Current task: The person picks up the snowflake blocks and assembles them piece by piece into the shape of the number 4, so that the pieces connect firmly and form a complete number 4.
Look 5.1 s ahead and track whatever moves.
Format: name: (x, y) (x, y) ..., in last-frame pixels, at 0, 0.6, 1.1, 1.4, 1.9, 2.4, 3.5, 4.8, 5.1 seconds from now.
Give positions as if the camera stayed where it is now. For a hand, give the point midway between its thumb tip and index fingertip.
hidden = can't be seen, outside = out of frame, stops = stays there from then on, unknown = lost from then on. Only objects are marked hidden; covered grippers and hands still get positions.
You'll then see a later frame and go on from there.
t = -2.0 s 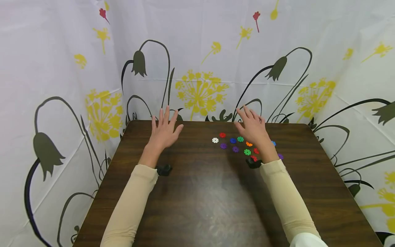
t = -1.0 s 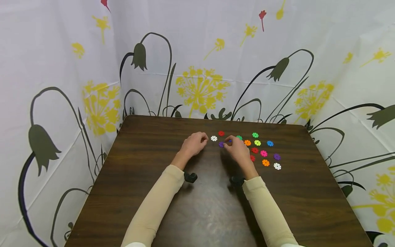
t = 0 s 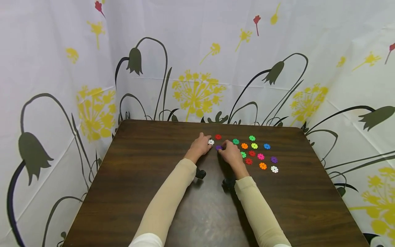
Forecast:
white snowflake block: (211, 142) (211, 142) (211, 142) (211, 142) (208, 142) (206, 144) (203, 149) stops
purple snowflake block: (219, 148) (218, 148) (218, 148) (218, 148) (218, 146) (216, 144) (208, 148) (206, 151) (207, 151)
left hand: (204, 140) (204, 141) (205, 142) (204, 142) (201, 140) (199, 144) (197, 149) stops
right hand: (213, 148) (211, 147) (212, 148) (214, 145) (214, 145) (212, 143) (204, 146) (202, 148) (202, 149)

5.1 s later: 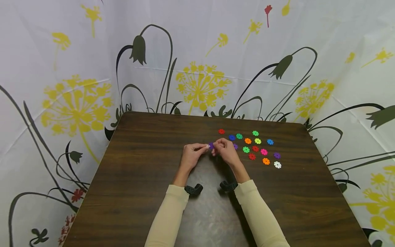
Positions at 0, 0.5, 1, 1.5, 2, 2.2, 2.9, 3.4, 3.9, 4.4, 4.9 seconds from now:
white snowflake block: (207, 146) (203, 141) (199, 137) (201, 134) (198, 132) (198, 132) (200, 131) (203, 133) stops
purple snowflake block: (211, 146) (207, 141) (203, 137) (205, 134) (203, 132) (202, 131) (206, 131) (209, 133) stops
purple snowflake block: (236, 147) (236, 147) (236, 147) (234, 146) (233, 147) (232, 147) (228, 135) (226, 130) (220, 129) (217, 132) (216, 133)
left hand: (201, 145) (196, 141) (193, 137) (195, 134) (192, 131) (191, 131) (197, 130) (202, 132) stops
right hand: (206, 144) (216, 140) (229, 145) (227, 146) (227, 147) (226, 147) (224, 134) (222, 130) (216, 132) (213, 134) (212, 135)

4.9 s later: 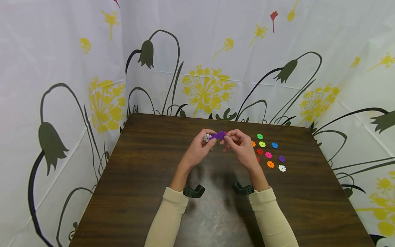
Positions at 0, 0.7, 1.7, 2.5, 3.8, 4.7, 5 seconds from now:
white snowflake block: (207, 138) (207, 139) hidden (198, 138) (202, 140) stops
purple snowflake block: (214, 137) (213, 137) (207, 138) (203, 135) (207, 138) stops
purple snowflake block: (221, 135) (219, 136) (215, 138) (211, 135) (215, 138) stops
light green snowflake block: hidden hidden hidden hidden (249, 153) (243, 141) (242, 137)
right hand: (217, 138) (212, 137) (206, 141) (240, 148) (243, 152) (237, 141) (236, 138)

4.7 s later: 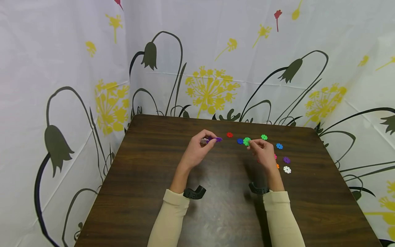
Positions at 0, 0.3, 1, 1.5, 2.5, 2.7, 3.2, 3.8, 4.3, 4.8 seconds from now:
light green snowflake block: (247, 141) (245, 138) (230, 135) (226, 133) (223, 136) (224, 139) stops
right hand: (241, 142) (240, 139) (225, 136) (221, 134) (218, 138) (219, 141) (219, 141) (216, 141) (216, 142) (226, 142)

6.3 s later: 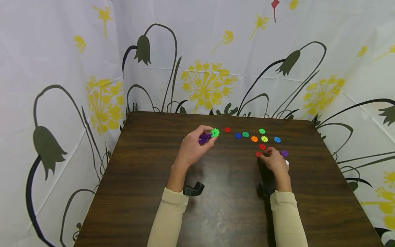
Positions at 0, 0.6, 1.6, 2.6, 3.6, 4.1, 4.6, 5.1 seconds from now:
red snowflake block: (259, 155) (257, 155) (256, 155) (255, 156) (235, 130) (229, 130) (226, 131) (222, 133)
left hand: (206, 135) (205, 134) (205, 135) (205, 134) (208, 135) (209, 138) (206, 134) (197, 131)
right hand: (254, 153) (251, 156) (247, 153) (247, 153) (229, 130) (225, 131) (221, 136) (218, 139)

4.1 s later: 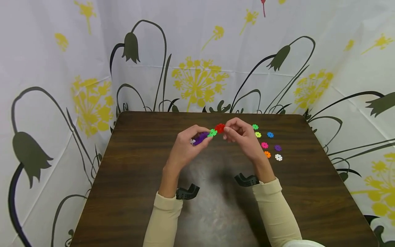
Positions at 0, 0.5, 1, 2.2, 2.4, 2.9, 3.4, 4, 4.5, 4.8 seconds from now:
white snowflake block: (193, 141) (191, 141) (190, 142) (199, 154) (198, 154) (194, 153) (190, 152) stops
purple snowflake block: (197, 141) hidden hidden (204, 149) (203, 148) (200, 146) (193, 144) stops
purple snowflake block: (204, 137) (204, 139) (199, 139) (208, 144) (207, 145) (202, 143) (196, 140) stops
light green snowflake block: (212, 133) (210, 135) (208, 135) (212, 137) (212, 138) (206, 136) (197, 132) stops
red snowflake block: (220, 128) (219, 131) (216, 132) (216, 131) (218, 133) (211, 131) (201, 125) stops
orange snowflake block: (268, 154) (268, 154) (268, 154) (268, 154) (268, 154) (268, 154) (268, 154) (262, 157) (259, 157) (258, 158)
left hand: (203, 137) (199, 133) (189, 130) (206, 133) (205, 134) (199, 132) (190, 128) stops
right hand: (218, 129) (214, 134) (211, 137) (212, 135) (217, 134) (246, 150) (261, 154) (255, 157) (253, 156) (252, 158)

